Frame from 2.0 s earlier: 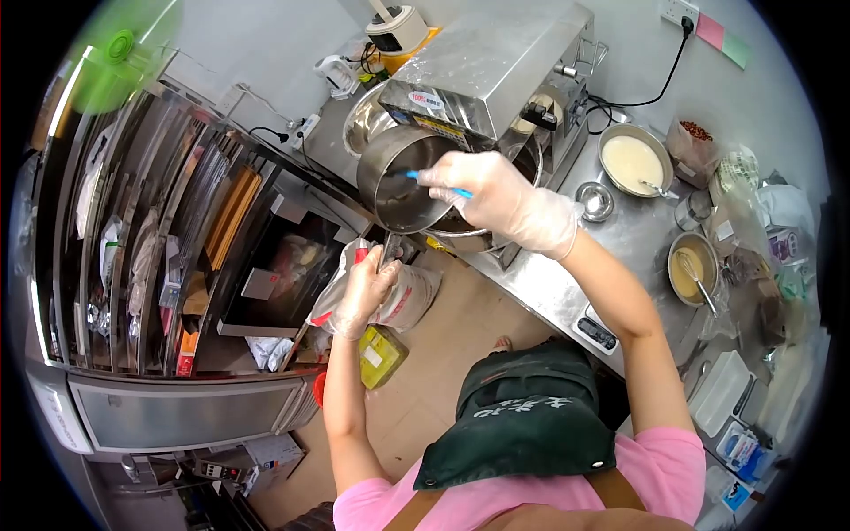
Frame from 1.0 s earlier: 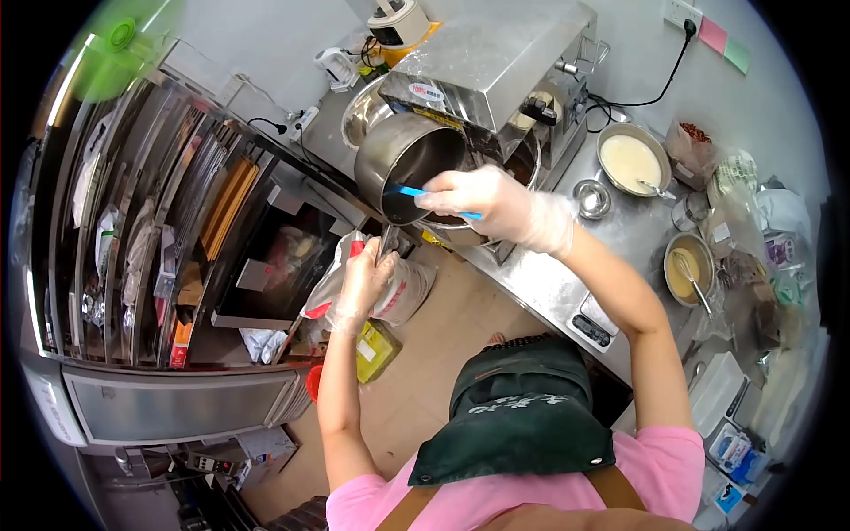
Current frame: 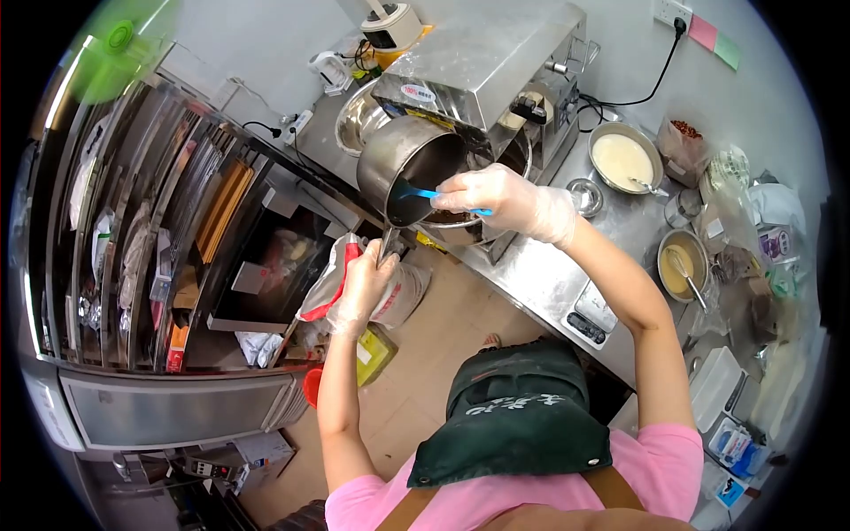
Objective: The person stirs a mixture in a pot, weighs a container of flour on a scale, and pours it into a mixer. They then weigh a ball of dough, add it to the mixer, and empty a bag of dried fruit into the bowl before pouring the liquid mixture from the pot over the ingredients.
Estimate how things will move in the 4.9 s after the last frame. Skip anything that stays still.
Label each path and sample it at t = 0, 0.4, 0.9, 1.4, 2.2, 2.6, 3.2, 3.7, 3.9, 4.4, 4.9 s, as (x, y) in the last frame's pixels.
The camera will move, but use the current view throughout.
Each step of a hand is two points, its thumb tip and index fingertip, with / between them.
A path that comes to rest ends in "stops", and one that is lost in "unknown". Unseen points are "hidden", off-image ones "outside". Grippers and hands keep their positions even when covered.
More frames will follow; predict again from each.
steel saucepan: (412, 171) (404, 170) (409, 168) (408, 170) (408, 172) (402, 170) (392, 164) (341, 172) (346, 179) (358, 188) (352, 182)
blue silicone spatula: (436, 196) (442, 187) (449, 189) (460, 193) (464, 193) (454, 194) (476, 189) (479, 212) (475, 209) (448, 225) (457, 208)
left hand: (393, 256)/(387, 248) (392, 254)/(383, 248) (390, 252)/(380, 245) (388, 253)/(377, 246) (387, 251)/(378, 241) (385, 250)/(377, 241) (387, 247)/(378, 245) (372, 248)/(372, 242) (377, 256)/(378, 253) (381, 265)/(385, 263) (384, 256)/(385, 254)
right hand: (473, 207)/(440, 203) (470, 201)/(441, 193) (460, 199)/(441, 189) (469, 196)/(438, 187) (470, 200)/(443, 194) (471, 206)/(448, 195) (479, 201)/(474, 187) (497, 223)/(493, 212) (496, 223)/(489, 209) (500, 237)/(479, 227) (500, 206)/(489, 202)

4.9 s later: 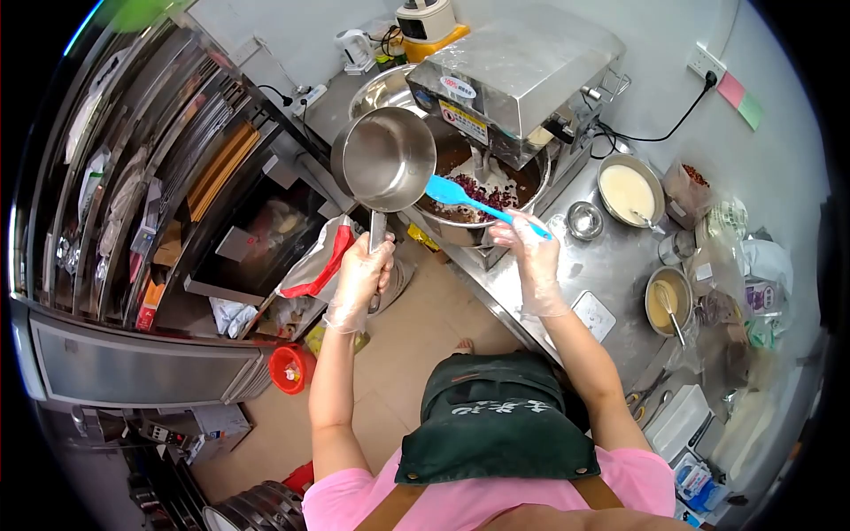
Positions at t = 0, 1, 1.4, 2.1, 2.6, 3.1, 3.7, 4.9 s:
steel saucepan: (386, 159) (372, 147) (372, 167) (501, 278) (627, 252) stops
blue silicone spatula: (483, 207) (499, 212) (431, 201) (509, 316) (625, 268) stops
left hand: (392, 243)/(392, 241) (380, 233)/(373, 232) (379, 260)/(386, 257) (454, 350)/(461, 350) (594, 286)/(586, 294) (589, 276)/(577, 270) (446, 349)/(445, 355) (389, 358)/(394, 365)
right hand: (517, 213)/(506, 208) (517, 230)/(514, 219) (468, 229)/(452, 215) (582, 314)/(581, 296) (623, 362)/(627, 348) (638, 337)/(638, 325) (607, 304)/(603, 295) (632, 45)/(632, 52)

